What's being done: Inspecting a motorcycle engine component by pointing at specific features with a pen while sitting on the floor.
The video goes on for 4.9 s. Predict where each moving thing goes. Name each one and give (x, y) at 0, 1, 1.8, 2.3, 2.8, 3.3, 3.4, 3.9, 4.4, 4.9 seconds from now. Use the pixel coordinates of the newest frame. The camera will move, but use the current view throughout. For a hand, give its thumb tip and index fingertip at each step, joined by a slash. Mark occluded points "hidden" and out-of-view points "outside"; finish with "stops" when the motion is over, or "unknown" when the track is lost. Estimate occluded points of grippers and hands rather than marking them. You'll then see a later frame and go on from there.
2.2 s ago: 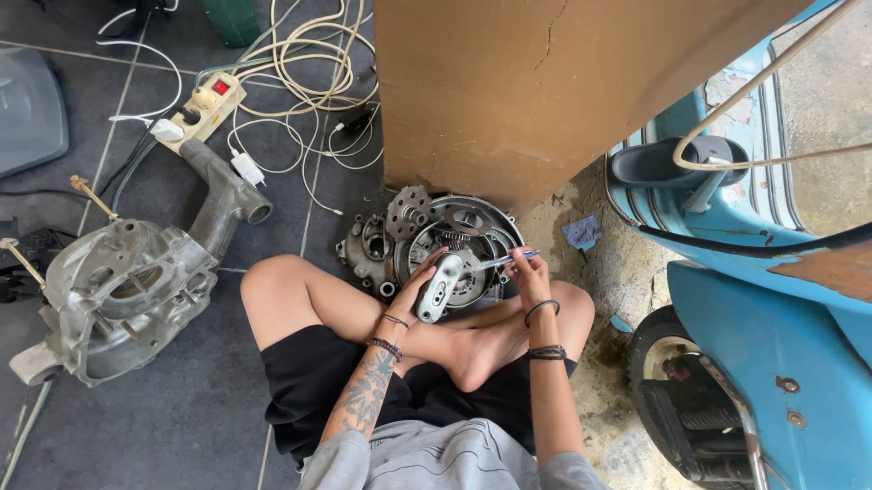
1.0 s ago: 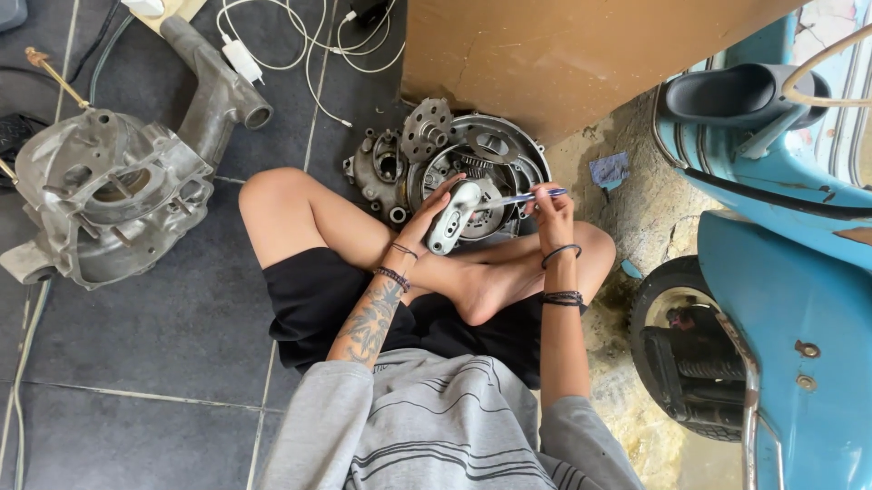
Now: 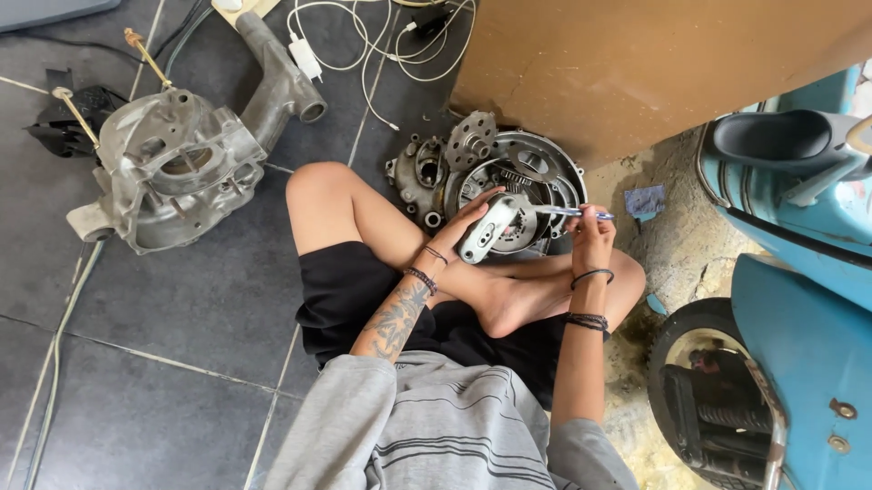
blue and silver pen: (570, 211) (552, 223) (560, 220) (569, 214) (571, 212) (573, 214) (563, 217) (570, 212) (566, 216) (558, 219)

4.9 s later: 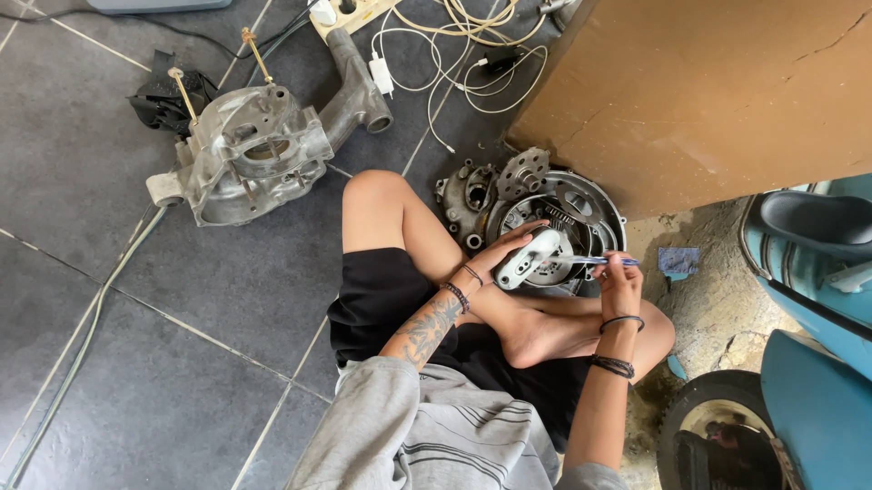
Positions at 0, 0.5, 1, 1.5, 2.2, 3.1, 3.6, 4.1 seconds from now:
right hand: (621, 254)/(611, 253) (619, 253)/(609, 253) (620, 253)/(609, 253) (626, 253)/(614, 253) (608, 253)/(600, 253) (602, 254)/(594, 254) (614, 256)/(603, 254) (609, 254)/(599, 253)

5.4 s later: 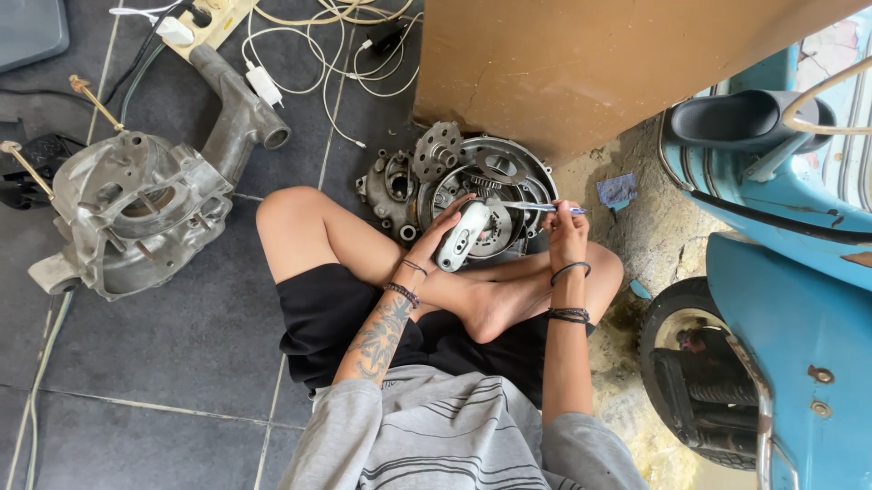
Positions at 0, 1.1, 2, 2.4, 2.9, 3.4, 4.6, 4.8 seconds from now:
blue and silver pen: (542, 207) (539, 209) (535, 211) (515, 224) (523, 218) (534, 213) (513, 224) (530, 214)
right hand: (561, 202)/(550, 202) (557, 203)/(547, 204) (550, 204)/(541, 205) (537, 207)/(531, 210) (541, 206)/(533, 209) (548, 205)/(538, 206) (538, 207)/(530, 209) (545, 204)/(535, 206)

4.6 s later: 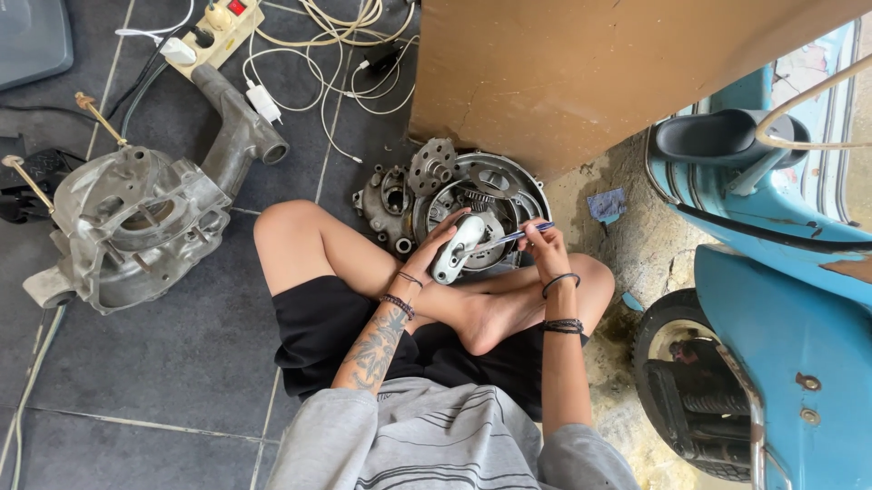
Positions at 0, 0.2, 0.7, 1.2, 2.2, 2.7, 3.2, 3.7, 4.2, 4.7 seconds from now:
blue and silver pen: (511, 237) (527, 226) (530, 223) (519, 230) (517, 232) (523, 228) (530, 225) (519, 230) (508, 235) (529, 225)

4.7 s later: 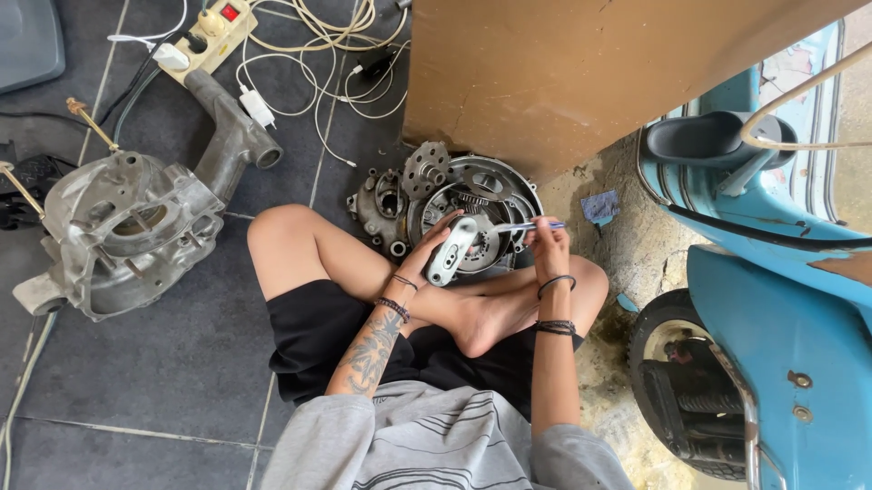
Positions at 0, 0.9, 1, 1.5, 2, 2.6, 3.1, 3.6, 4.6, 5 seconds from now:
blue and silver pen: (525, 226) (508, 235) (521, 227) (497, 236) (511, 230) (508, 233) (510, 234) (516, 230) (523, 219) (508, 229)
right hand: (540, 219)/(532, 221) (529, 220)/(523, 221) (537, 219)/(528, 220) (512, 222)/(507, 224) (523, 221)/(514, 223) (519, 224)/(512, 226) (525, 224)/(517, 225) (531, 220)/(523, 220) (539, 212)/(529, 213) (525, 215)/(519, 217)

